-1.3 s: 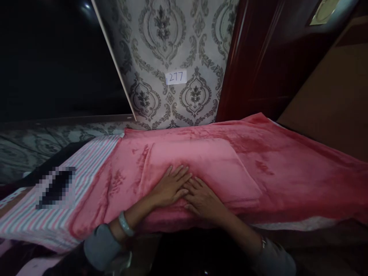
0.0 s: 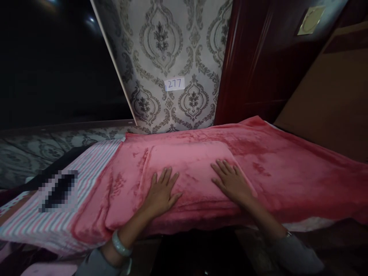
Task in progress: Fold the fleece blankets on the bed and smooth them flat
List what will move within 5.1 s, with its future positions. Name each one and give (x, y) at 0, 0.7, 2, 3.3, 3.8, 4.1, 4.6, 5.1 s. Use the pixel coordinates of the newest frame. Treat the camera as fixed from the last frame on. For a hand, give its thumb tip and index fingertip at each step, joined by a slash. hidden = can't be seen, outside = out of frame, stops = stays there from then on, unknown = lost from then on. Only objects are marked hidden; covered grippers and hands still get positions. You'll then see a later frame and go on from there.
left hand: (179, 193)/(178, 174) (199, 212)/(203, 191) (186, 210)/(187, 189) (183, 208)/(178, 187) (161, 205)/(161, 191) (160, 206)/(160, 193) (192, 211)/(191, 190) (201, 203)/(204, 183)
right hand: (212, 178)/(211, 166) (192, 173)/(186, 163) (169, 162)/(165, 152) (152, 183)/(146, 176) (155, 190)/(148, 182) (162, 176)/(157, 166) (189, 189)/(180, 179) (207, 156)/(205, 145)

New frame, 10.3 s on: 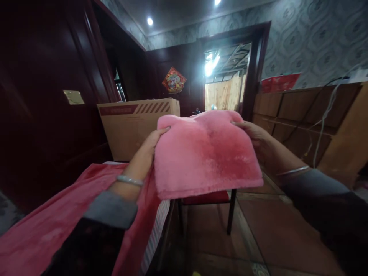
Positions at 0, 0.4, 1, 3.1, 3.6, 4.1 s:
small folded pink fleece blanket: (206, 150) (220, 156) (219, 158) (190, 168) hidden hidden
large coral-red fleece blanket: (75, 222) (75, 222) (75, 222) (75, 222) (75, 222) outside
right hand: (230, 124)/(227, 124) (236, 139)/(235, 137) (240, 138)/(239, 134) (127, 258)/(118, 253) (126, 260)/(123, 259) (124, 256)/(127, 258)

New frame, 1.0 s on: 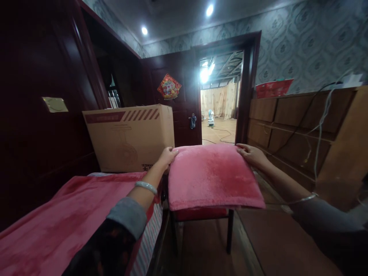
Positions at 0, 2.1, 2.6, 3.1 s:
small folded pink fleece blanket: (212, 172) (179, 185) hidden hidden
right hand: (234, 148)/(234, 144) outside outside outside

